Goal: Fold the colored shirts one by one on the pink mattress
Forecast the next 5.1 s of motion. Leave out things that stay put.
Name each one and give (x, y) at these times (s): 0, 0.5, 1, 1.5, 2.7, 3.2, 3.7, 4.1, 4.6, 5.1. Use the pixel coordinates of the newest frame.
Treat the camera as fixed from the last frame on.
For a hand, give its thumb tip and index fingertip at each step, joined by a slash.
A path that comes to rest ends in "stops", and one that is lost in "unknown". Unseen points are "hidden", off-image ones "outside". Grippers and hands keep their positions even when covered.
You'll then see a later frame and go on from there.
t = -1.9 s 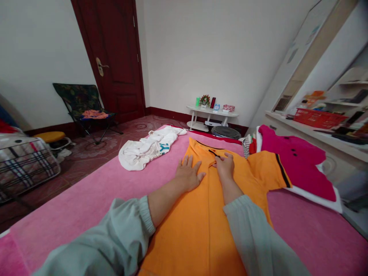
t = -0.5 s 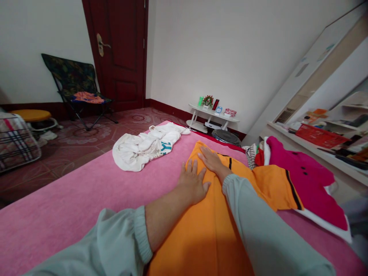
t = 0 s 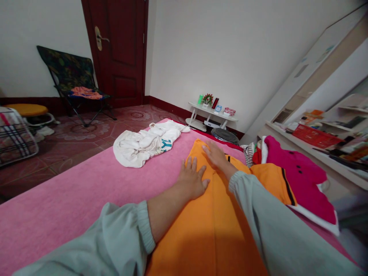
orange T-shirt: (210, 215) (219, 220) (218, 218) (202, 218) (199, 221) (199, 211) (205, 208) (205, 214) (197, 213) (202, 206)
left hand: (210, 178)/(205, 165) (210, 179)/(205, 165) (209, 179)/(205, 166) (209, 178)/(203, 164) (208, 173)/(207, 178) (209, 175)/(211, 167) (206, 161)/(208, 158) (217, 170)/(218, 163) (218, 184)/(218, 173) (218, 184)/(219, 173)
right hand: (207, 150)/(209, 143) (269, 176)/(273, 168) (280, 177)/(282, 181) unknown

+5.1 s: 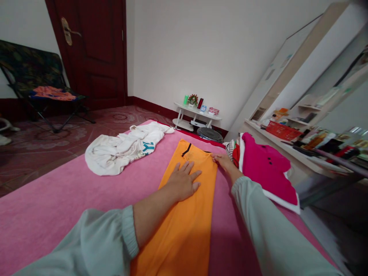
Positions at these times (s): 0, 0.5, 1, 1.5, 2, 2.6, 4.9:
orange T-shirt: (187, 207) (187, 209) (183, 212) (180, 217) (180, 230) (186, 243) outside
left hand: (201, 183)/(202, 172) (201, 183)/(201, 171) (200, 182)/(195, 166) (193, 177)/(195, 168) (182, 212)/(192, 188) (162, 248)/(190, 239) unknown
right hand: (213, 155)/(212, 158) (206, 150)/(204, 150) (191, 157)/(189, 153) outside/(195, 275) outside outside outside

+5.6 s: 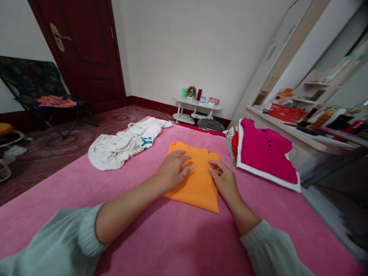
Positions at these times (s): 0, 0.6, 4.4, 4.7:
orange T-shirt: (195, 178) (192, 175) (201, 181) (203, 178)
left hand: (191, 166)/(190, 159) (201, 183)/(194, 162) (190, 185)/(197, 196) (189, 174)/(194, 166)
right hand: (210, 168)/(209, 162) (198, 168)/(198, 157) (195, 197)/(199, 184) (209, 189)/(206, 180)

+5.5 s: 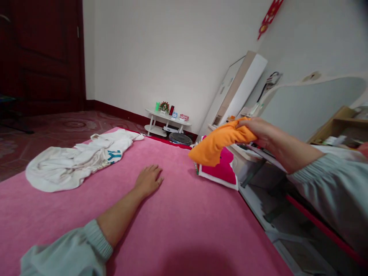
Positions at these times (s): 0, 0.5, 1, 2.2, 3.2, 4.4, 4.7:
orange T-shirt: (205, 157) (217, 149) hidden (221, 162) stops
white T-shirt with teal print: (81, 161) (81, 161) (81, 161) (81, 161) (91, 154) (135, 181) (135, 182)
left hand: (162, 177)/(162, 170) (162, 176)/(162, 169) (162, 177)/(162, 170) (161, 177)/(162, 170) (90, 158)/(84, 151) (139, 166)/(138, 165) (139, 168)/(138, 166)

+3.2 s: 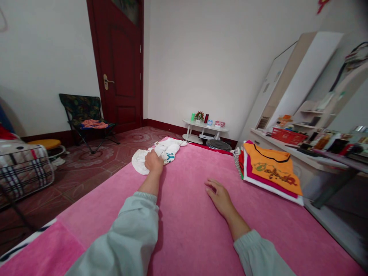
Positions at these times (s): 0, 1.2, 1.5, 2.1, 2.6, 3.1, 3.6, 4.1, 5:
white T-shirt with teal print: (160, 153) (187, 175) (188, 175) (188, 176) (190, 175) (201, 172) (201, 170) (202, 180) (221, 202)
left hand: (159, 156)/(156, 152) (189, 164)/(188, 163) (189, 165)/(188, 165) (190, 166)/(188, 165) (189, 167)/(187, 167) (191, 171)/(185, 166) (189, 177)/(187, 169) (218, 166)/(210, 168) (201, 186)/(205, 182)
right hand: (208, 189)/(205, 183) (203, 190)/(207, 182) (200, 196)/(203, 189) (204, 195)/(205, 185) (220, 181)/(222, 184) (254, 169)/(260, 166) (219, 187)/(218, 187) (214, 175)/(214, 166) unknown

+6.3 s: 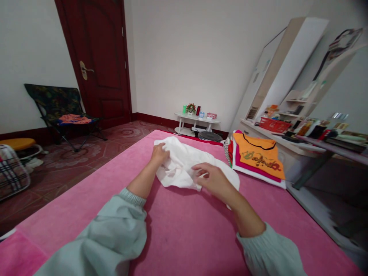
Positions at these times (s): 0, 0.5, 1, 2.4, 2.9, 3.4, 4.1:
white T-shirt with teal print: (189, 164) (206, 160) (205, 163) (217, 169) (193, 210) (187, 205) (195, 193)
left hand: (168, 152)/(165, 144) (175, 141)/(177, 149) (189, 171)/(194, 155) (208, 171)/(205, 169) (172, 130)/(191, 140) (177, 163)/(170, 149) (171, 158)/(167, 149)
right hand: (197, 179)/(193, 169) (237, 157)/(237, 157) (226, 159)/(226, 155) (250, 147)/(251, 142) (241, 156)/(228, 160) (217, 182)/(222, 178) (243, 171)/(246, 163)

